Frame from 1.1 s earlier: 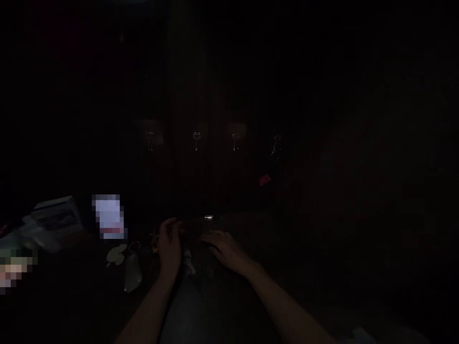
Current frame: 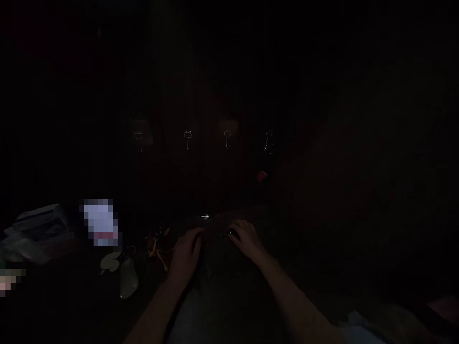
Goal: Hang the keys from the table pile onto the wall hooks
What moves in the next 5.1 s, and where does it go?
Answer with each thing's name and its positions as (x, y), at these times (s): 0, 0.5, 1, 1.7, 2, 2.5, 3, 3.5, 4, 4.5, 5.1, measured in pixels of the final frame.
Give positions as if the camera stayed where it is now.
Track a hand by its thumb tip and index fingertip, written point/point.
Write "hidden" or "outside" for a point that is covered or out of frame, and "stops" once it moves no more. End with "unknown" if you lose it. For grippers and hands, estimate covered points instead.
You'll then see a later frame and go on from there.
key ring with dark red fob: (227, 234) (215, 239) (210, 228) (203, 234) (211, 233) (209, 230) (215, 241) (246, 208) (274, 163) (269, 173) (263, 179)
left hand: (199, 240)/(204, 230) (214, 245)/(217, 237) (210, 232)/(213, 232) (186, 224)/(188, 225) (188, 225)/(189, 224) (199, 227)/(200, 229) (215, 240)/(216, 243) (206, 235)/(206, 231) (206, 235)/(208, 232) (197, 229)/(195, 224) (166, 221)/(162, 216)
right hand: (230, 234)/(226, 230) (218, 235)/(215, 235) (221, 227)/(213, 224) (216, 241)/(210, 230) (220, 233)/(218, 226) (224, 229)/(220, 225) (217, 236)/(215, 238) (250, 200)/(249, 203) (280, 150)/(278, 154) (272, 155)/(274, 158) (264, 185)/(263, 186)

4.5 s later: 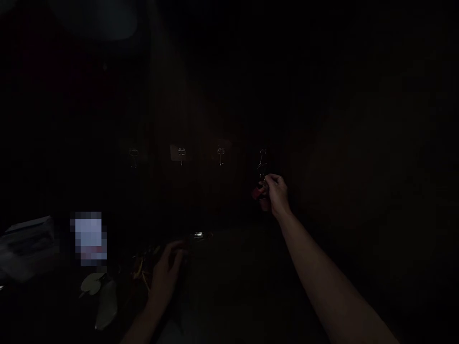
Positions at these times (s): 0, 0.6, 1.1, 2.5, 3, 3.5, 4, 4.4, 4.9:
key with yellow-green tag: hidden hidden hidden (144, 258) (145, 258) (145, 258) (153, 261) (161, 265) (158, 268)
key bunch with orange cord: (141, 269) (141, 269) (141, 269) (103, 326) (101, 328) (101, 326) (104, 306) (106, 292) (106, 292)
left hand: (184, 250)/(183, 244) (153, 239)/(150, 233) (132, 247)/(132, 241) (139, 276)/(144, 274) (129, 275)/(133, 262) (133, 268)/(138, 260) (153, 267)/(157, 263) (161, 255)/(164, 259) (158, 258)/(164, 257)
right hand: (265, 174)/(267, 177) (257, 204)/(257, 205) (226, 230)/(226, 228) (182, 267)/(183, 271) (174, 275)/(174, 278) (175, 275)/(174, 278) (178, 274)/(177, 277) (178, 272)/(177, 275) (181, 257)/(178, 262)

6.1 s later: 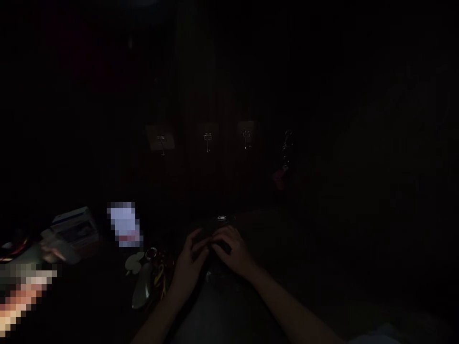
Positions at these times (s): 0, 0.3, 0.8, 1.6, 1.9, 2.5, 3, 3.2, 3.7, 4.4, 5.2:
key with yellow-green tag: (210, 244) (209, 244) (215, 241) (230, 207) (247, 164) (243, 159) stops
left hand: (208, 249)/(200, 231) (208, 248)/(201, 231) (202, 240)/(212, 236) (206, 249)/(209, 245) (201, 247)/(203, 242) (202, 248)/(205, 243) (202, 248)/(204, 243) (201, 247)/(203, 242) (200, 247)/(201, 239) (201, 249)/(203, 244) (206, 252)/(207, 253)
right hand: (214, 247)/(211, 244) (214, 247)/(211, 247) (216, 234)/(216, 239) (240, 199)/(238, 202) (256, 153)/(255, 156) (250, 153)/(249, 155) (241, 203)/(239, 202) (239, 217)/(235, 216) (220, 234)/(210, 223) (227, 234)/(224, 233) (211, 245)/(207, 247)

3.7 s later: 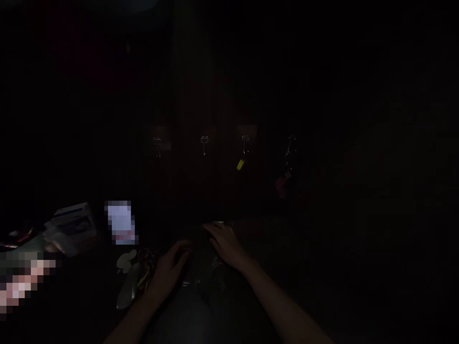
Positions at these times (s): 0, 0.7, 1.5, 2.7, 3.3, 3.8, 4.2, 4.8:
small dark key ring: hidden hidden (195, 255) (204, 243) (236, 214) (252, 165) (249, 167) (246, 160)
left hand: (189, 252)/(192, 244) (189, 254)/(194, 249) (193, 258)/(196, 259) (190, 248)/(194, 240) (188, 246)/(190, 242) stops
right hand: (213, 240)/(204, 227) (220, 241)/(217, 239) (199, 252)/(196, 253) (208, 238)/(207, 242) (237, 206)/(237, 209) (253, 155)/(252, 157) (248, 158)/(248, 161) (245, 190)/(242, 189)

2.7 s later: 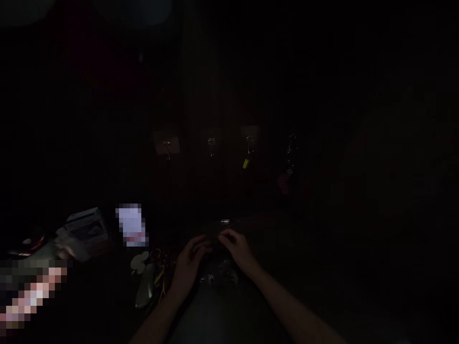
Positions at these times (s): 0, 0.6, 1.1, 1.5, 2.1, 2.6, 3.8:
small dark key ring: (216, 240) (244, 211) (258, 164) (255, 166) (251, 160) stops
bunch of silver keys: (227, 270) (227, 270) (227, 270) (227, 270) (227, 270) (227, 270) (229, 252)
left hand: (204, 245)/(205, 238) (201, 244)/(202, 240) (203, 245)/(203, 241) (202, 245)/(203, 241) (204, 245)/(204, 241) (205, 246)/(205, 242) (216, 279)/(218, 280)
right hand: (220, 235)/(219, 239) (246, 203)/(246, 206) (260, 154)/(259, 157) (255, 158)/(254, 160) (253, 188)/(249, 187) (238, 235)/(236, 235) (231, 252)/(227, 245)

